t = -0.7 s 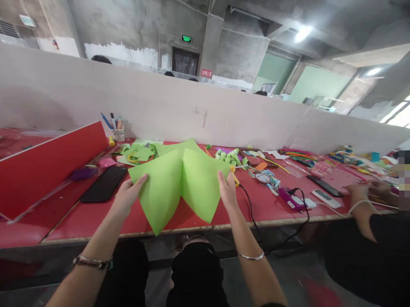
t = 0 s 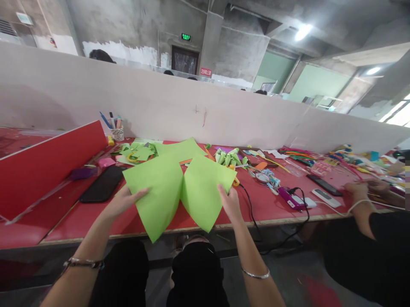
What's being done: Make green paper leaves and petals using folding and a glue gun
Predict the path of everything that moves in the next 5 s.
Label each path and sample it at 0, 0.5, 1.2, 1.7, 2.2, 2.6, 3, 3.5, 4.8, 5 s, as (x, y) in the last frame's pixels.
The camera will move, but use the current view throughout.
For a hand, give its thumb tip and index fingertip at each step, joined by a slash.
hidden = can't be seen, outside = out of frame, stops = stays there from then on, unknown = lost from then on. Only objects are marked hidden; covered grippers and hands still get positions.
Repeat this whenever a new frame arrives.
green paper sheet: (156, 192) (151, 195) (144, 198) (150, 207) (156, 190) (179, 172) (180, 160) (164, 176) (167, 190) (169, 191)
green paper half sheet: (206, 189) (205, 191) (258, 131) (184, 153) (179, 154) stops
left hand: (147, 188)/(148, 184) (140, 189)/(140, 192) (130, 193)/(130, 190) (136, 198)/(136, 195) (138, 192)/(139, 187) (165, 180)/(164, 172) (168, 176)/(169, 174) unknown
right hand: (218, 186)/(215, 186) (222, 191)/(218, 195) (268, 162)/(266, 149) (184, 160)/(183, 156) (185, 203)/(183, 179) (184, 192)/(187, 175) (177, 176)/(182, 166) (161, 195)/(183, 167) (174, 185)/(173, 182) (177, 184)/(174, 185)

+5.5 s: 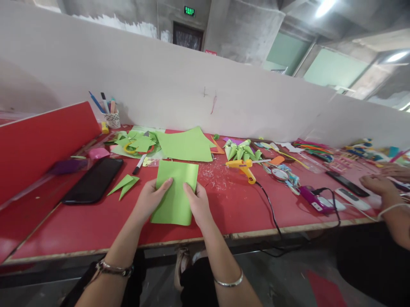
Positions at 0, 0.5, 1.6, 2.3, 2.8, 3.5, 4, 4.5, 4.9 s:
left hand: (173, 181)/(174, 185) (174, 182)/(174, 187) (176, 185)/(177, 184) (179, 193)/(178, 198) (178, 207)/(182, 201) (181, 204)/(179, 217) (180, 201)/(180, 213) (179, 201)/(180, 211) (176, 202)/(175, 215)
right hand: (184, 184)/(181, 182) (187, 182)/(184, 180) (192, 180)/(186, 178) (191, 181)/(186, 179) (193, 180)/(188, 176) (195, 180)/(190, 176) (195, 180)/(189, 177) (196, 180)/(190, 177) (194, 180)/(188, 181)

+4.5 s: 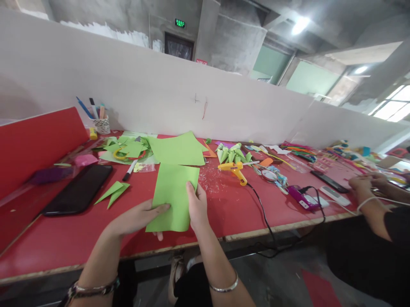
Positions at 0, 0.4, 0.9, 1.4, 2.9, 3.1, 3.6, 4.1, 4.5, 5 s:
green paper sheet: (174, 197) (171, 197) (169, 203) (165, 205) (152, 194) (152, 193) (147, 185) (137, 178) (157, 177) (162, 229)
left hand: (172, 206)/(173, 217) (169, 207)/(167, 221) (167, 211)/(163, 228) (161, 215)/(161, 221) (149, 207)/(143, 218) (148, 207)/(142, 215) (147, 198)/(142, 207) (142, 191)/(140, 199) (146, 206)/(141, 219) (170, 190)/(170, 194)
right hand: (189, 183)/(183, 181) (187, 183)/(181, 185) (192, 180)/(187, 185) (193, 180)/(188, 184) (172, 192)/(172, 210) (170, 194)/(171, 212) (166, 197)/(168, 221) (165, 196)/(167, 215) (187, 179)/(180, 184) (176, 190)/(176, 199)

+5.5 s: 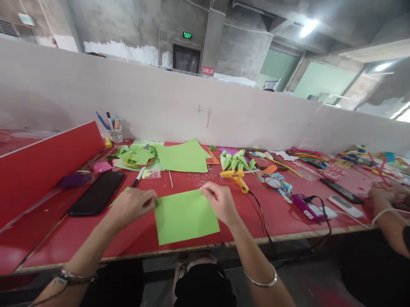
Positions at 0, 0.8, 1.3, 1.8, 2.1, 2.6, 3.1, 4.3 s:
green paper sheet: (186, 216) (181, 224) (176, 216) (178, 219) (171, 233) (182, 224) (181, 227) (179, 227)
left hand: (149, 198)/(147, 204) (178, 204)/(167, 215) unknown
right hand: (203, 188)/(203, 197) (186, 201)/(184, 206) (210, 193)/(209, 199) (179, 201)/(181, 204) (176, 204)/(176, 210) (196, 201)/(195, 207) (183, 205)/(183, 211) (182, 205)/(188, 212)

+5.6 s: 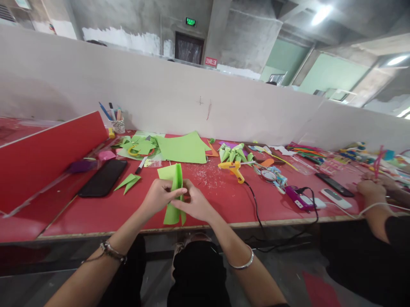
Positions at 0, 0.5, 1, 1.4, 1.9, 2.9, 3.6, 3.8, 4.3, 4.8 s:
green paper sheet: (174, 194) (183, 201) (184, 201) (185, 201) (186, 201) (203, 199) (208, 199) (206, 196) (203, 197) (201, 196)
small green paper rectangle: hidden hidden hidden hidden hidden (169, 202) (157, 200) (151, 198) (152, 194) (152, 194)
left hand: (185, 189)/(168, 197) (161, 195)/(152, 201) (173, 190)/(177, 185) (176, 189)/(179, 182) (177, 192)/(179, 184) (178, 197)/(180, 187) (166, 195)/(167, 183) (160, 194)/(161, 181) (188, 203)/(194, 183) (191, 208)/(196, 189)
right hand: (174, 200)/(175, 187) (205, 183)/(206, 190) (209, 190)/(208, 185) (208, 193)/(205, 192) (208, 193)/(205, 193) (213, 200)/(212, 202) (226, 206)/(215, 198) (220, 207)/(212, 197) (216, 207)/(209, 199) (211, 198)/(211, 203)

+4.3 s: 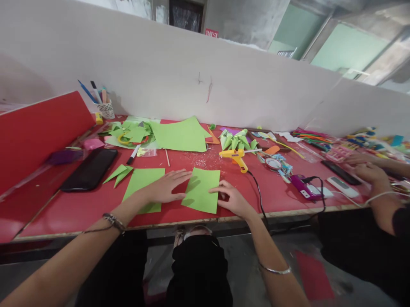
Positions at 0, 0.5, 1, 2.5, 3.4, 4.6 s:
left hand: (185, 197)/(192, 175) (189, 202)/(195, 180) (196, 197)/(194, 181) (190, 204)/(199, 175) (174, 205)/(190, 208) (171, 218)/(192, 201)
right hand: (217, 200)/(209, 192) (211, 191)/(211, 195) (200, 181)/(205, 185) stops

